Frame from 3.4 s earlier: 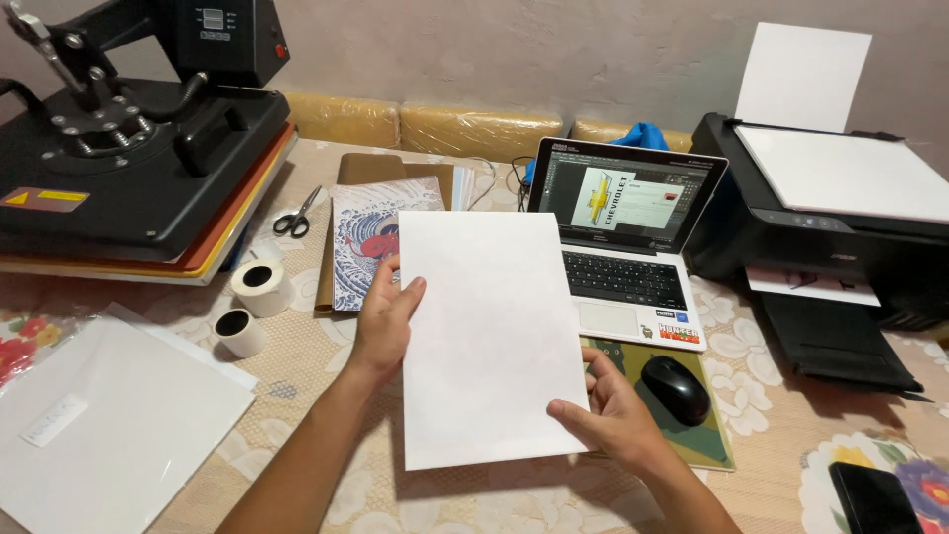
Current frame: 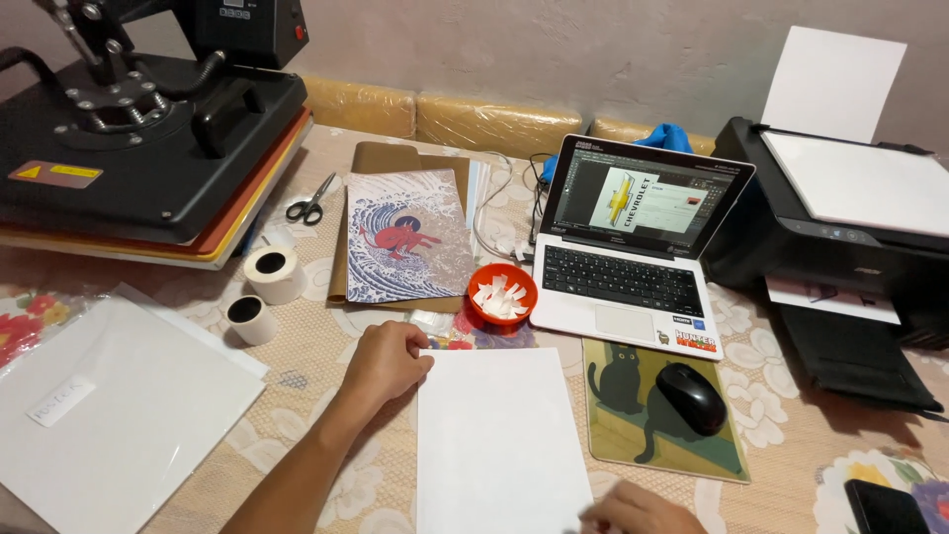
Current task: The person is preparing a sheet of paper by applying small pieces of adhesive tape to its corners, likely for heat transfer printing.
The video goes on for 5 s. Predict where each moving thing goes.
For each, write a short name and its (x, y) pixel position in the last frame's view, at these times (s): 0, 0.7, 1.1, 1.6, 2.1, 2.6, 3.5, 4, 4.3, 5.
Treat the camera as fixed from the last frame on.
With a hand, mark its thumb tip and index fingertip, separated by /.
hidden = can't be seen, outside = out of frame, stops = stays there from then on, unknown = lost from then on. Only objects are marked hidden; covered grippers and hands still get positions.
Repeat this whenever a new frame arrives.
small white tape strip: hidden hidden hidden (491, 296) (493, 362) (492, 359) (491, 379) (484, 375) (501, 368) (559, 416)
left hand: (427, 361)/(428, 351) (443, 364)/(429, 345) (442, 363)/(428, 344) (443, 364)/(425, 343) (504, 389)/(495, 371) (485, 366)/(487, 370) (481, 375)/(481, 382) (478, 378)/(483, 376) (479, 380)/(483, 380) (509, 227)/(510, 230)
right hand: outside/(580, 522) (493, 419)/(497, 413) (505, 302)/(496, 293) (499, 284)/(497, 286) (508, 362)/(495, 360) (518, 371)/(508, 370) (495, 391)/(486, 373) (484, 382)/(482, 368) (510, 358)/(501, 362) (568, 404)/(573, 404)

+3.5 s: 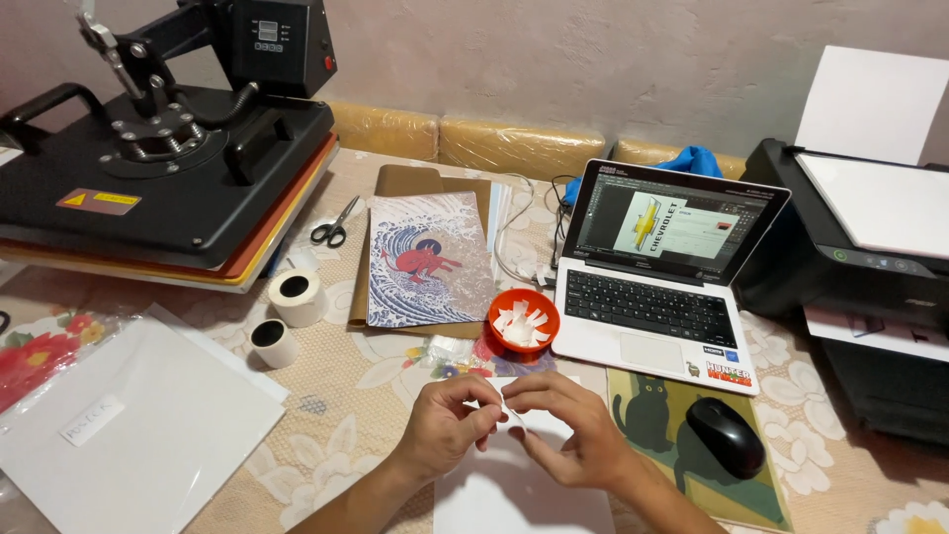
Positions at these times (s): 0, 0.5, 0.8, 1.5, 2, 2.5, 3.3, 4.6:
white paper sheet with backing board: (517, 488) (517, 488) (517, 488) (517, 488) (517, 488) (525, 472) (536, 472) (646, 485)
small white tape strip: (513, 414) (506, 409) (524, 402) (584, 452) (581, 467) (576, 474) (584, 468) (764, 515)
left hand: (503, 408)/(503, 414) (501, 412)/(505, 410) (501, 414)/(505, 414) (532, 252)/(533, 255) (533, 333)/(511, 348) (492, 450)/(483, 375) (488, 415)/(491, 376) (552, 474)/(584, 426)
right hand: (517, 427)/(509, 408) (506, 417)/(504, 401) (533, 392)/(524, 395) (593, 440)/(598, 439) (586, 463)/(583, 451) (583, 462)/(579, 455) (597, 455)/(580, 445) (796, 506)/(751, 428)

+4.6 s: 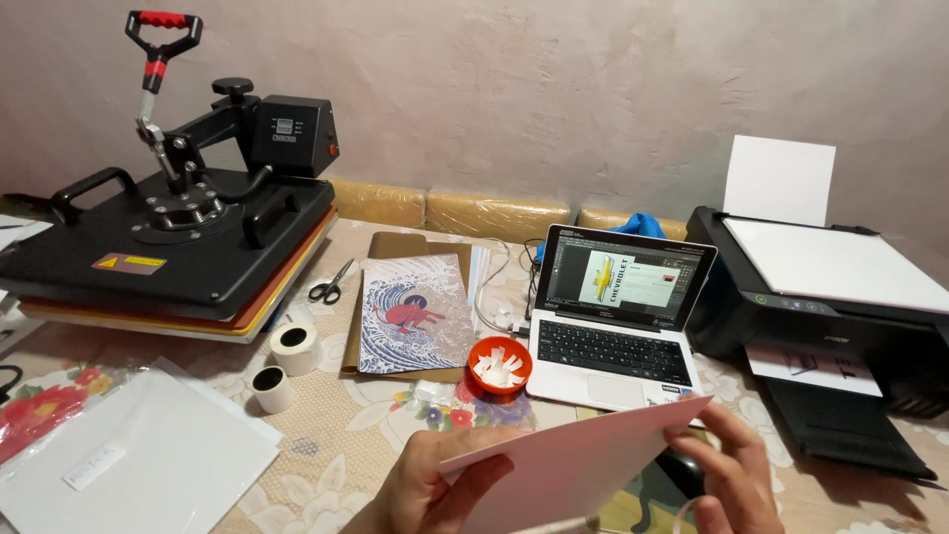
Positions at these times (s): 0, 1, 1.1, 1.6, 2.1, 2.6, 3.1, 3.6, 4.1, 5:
white paper sheet with backing board: (575, 475) (554, 515) (558, 518) (579, 533) outside outside (585, 531) (588, 514) (573, 524) (572, 526)
small white tape strip: (687, 512) (599, 481) (596, 483) (608, 516) (613, 504) (610, 498) hidden hidden hidden hidden
left hand: (501, 466)/(529, 431) outside/(588, 477) outside/(585, 479) (553, 521)/(581, 490) outside/(585, 493) (563, 524)/(598, 482) (555, 486)/(583, 465) (548, 473)/(574, 455) (553, 481)/(576, 476) (555, 499)/(562, 505)
right hand: (707, 498)/(675, 440) (609, 486)/(596, 463) (608, 490)/(593, 464) outside/(595, 470) (607, 504)/(586, 457) (615, 521)/(587, 455) (598, 482)/(582, 447) (593, 498)/(559, 453) (583, 458)/(572, 421) (586, 469)/(563, 413)

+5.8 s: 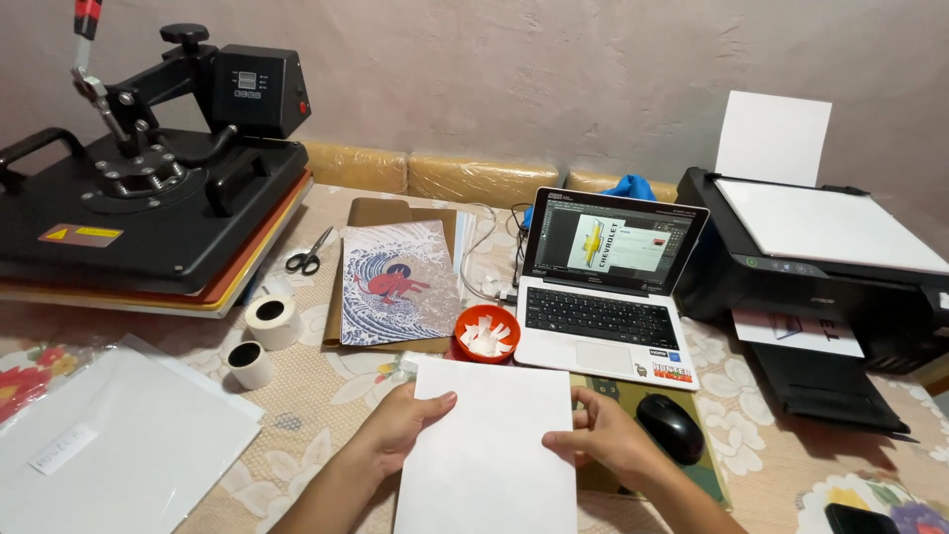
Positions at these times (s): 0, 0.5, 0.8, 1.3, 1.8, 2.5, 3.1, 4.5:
small white tape strip: hidden hidden hidden (480, 335) (508, 334) (562, 367) (558, 371) (573, 407)
left hand: (458, 395)/(452, 389) (444, 410)/(425, 380) (446, 416)/(419, 371) (447, 416)/(424, 372) (484, 398)/(473, 381) (560, 379)/(564, 376) (551, 377)/(556, 379) (486, 259)/(492, 264)
right hand: (546, 441)/(546, 397) (543, 399)/(555, 364) (498, 322)/(498, 310) (493, 323)/(492, 326) (511, 335)/(514, 341) (572, 369)/(578, 358) (564, 377)/(567, 365) (578, 393)/(564, 408)

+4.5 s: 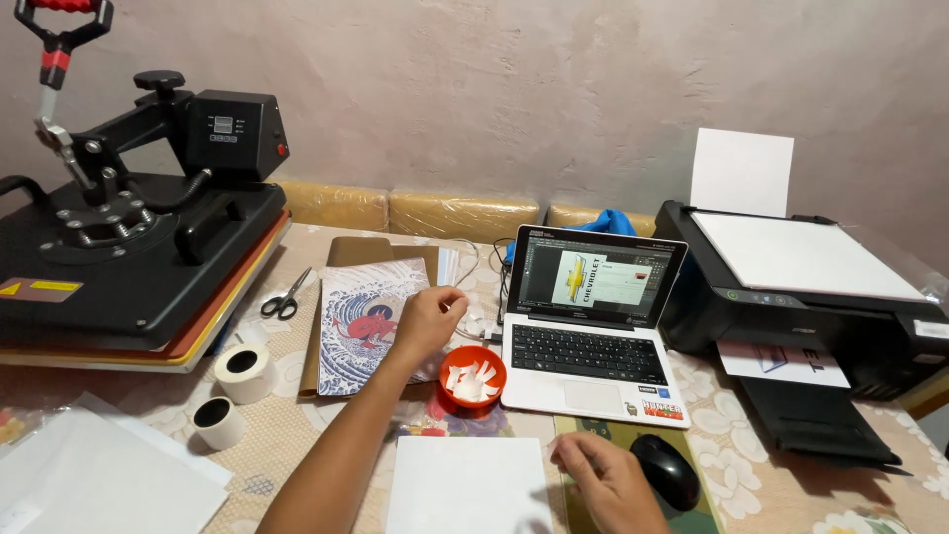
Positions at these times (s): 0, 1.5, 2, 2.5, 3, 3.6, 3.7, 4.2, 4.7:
white paper sheet with backing board: (467, 503) outside outside outside hidden hidden outside outside outside
small white tape strip: (558, 457) (568, 442) (560, 458) (598, 508) outside outside outside (692, 521) (683, 510)
left hand: (464, 301)/(470, 306) (484, 523)/(493, 438) (500, 469)/(499, 434) (507, 448)/(539, 433) (515, 444)/(573, 431) (519, 415)/(546, 386) (520, 408)/(552, 381) (431, 397)/(466, 357) (461, 384)/(473, 375)
right hand: (562, 442)/(548, 458) (575, 434)/(553, 457) (568, 449)/(540, 470) (604, 492)/(550, 467) outside/(569, 475) (629, 525)/(566, 478) (625, 531)/(565, 476) (707, 502)/(633, 457) (700, 490)/(652, 442)

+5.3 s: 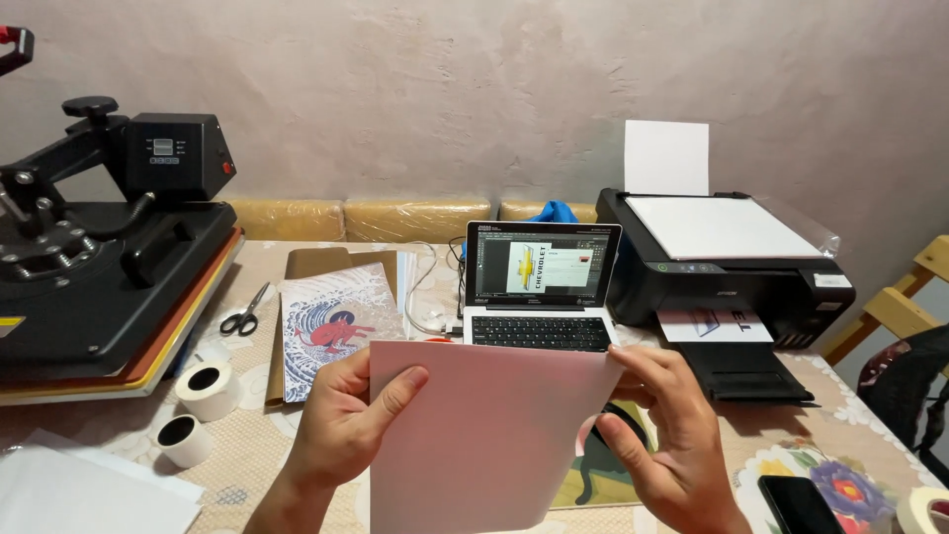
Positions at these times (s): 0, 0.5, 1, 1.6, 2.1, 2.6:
white paper sheet with backing board: (482, 445) (490, 452) (489, 456) (491, 458) (495, 464) (498, 492)
small white tape strip: (584, 432) (593, 426) (600, 426) (600, 434) (599, 481) (567, 525)
left hand: (416, 376)/(432, 357) (419, 368)/(431, 368) (419, 376)/(436, 363) (421, 381)/(442, 358) (408, 385)/(408, 347) (522, 417)/(512, 423)
right hand: (609, 415)/(614, 351) (619, 407)/(609, 367) (621, 415)/(607, 376) (618, 426)/(603, 397) (611, 461)/(590, 406) (570, 516)/(550, 435)

